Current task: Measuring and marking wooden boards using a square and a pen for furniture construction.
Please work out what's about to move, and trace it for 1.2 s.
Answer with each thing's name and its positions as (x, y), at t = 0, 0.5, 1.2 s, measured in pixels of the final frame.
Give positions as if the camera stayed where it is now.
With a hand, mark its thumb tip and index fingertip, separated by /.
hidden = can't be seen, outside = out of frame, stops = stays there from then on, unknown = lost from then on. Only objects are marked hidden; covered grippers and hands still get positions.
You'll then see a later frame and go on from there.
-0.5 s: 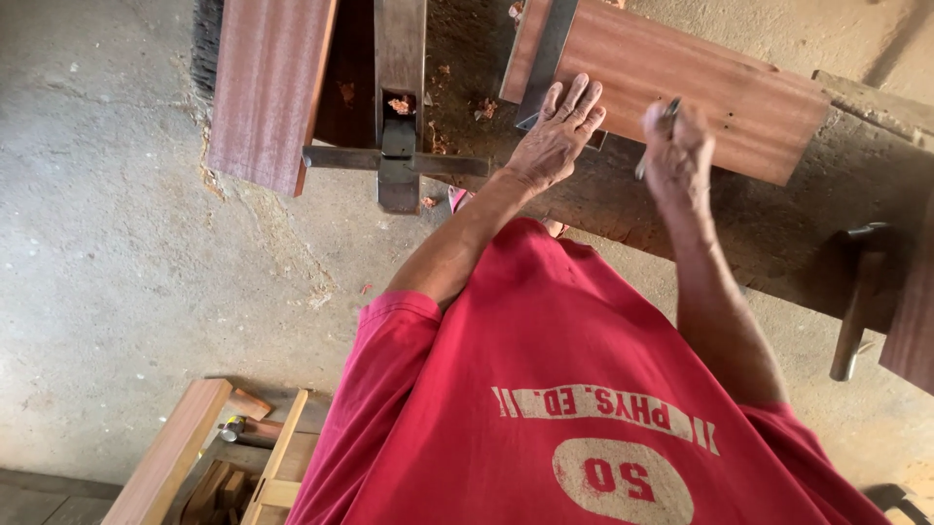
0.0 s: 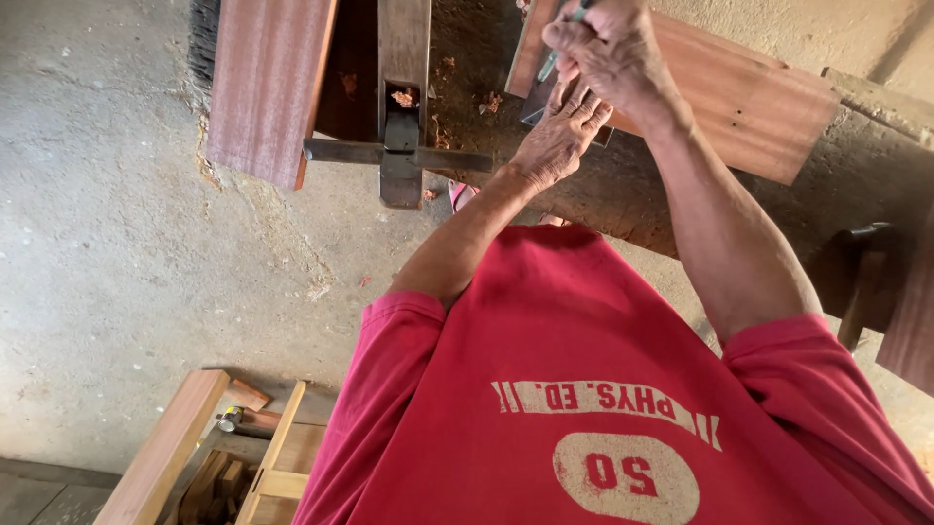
teal and silver pen: (562, 44) (540, 44) outside
right hand: (549, 12)/(550, 37) (534, 23)/(536, 40) outside

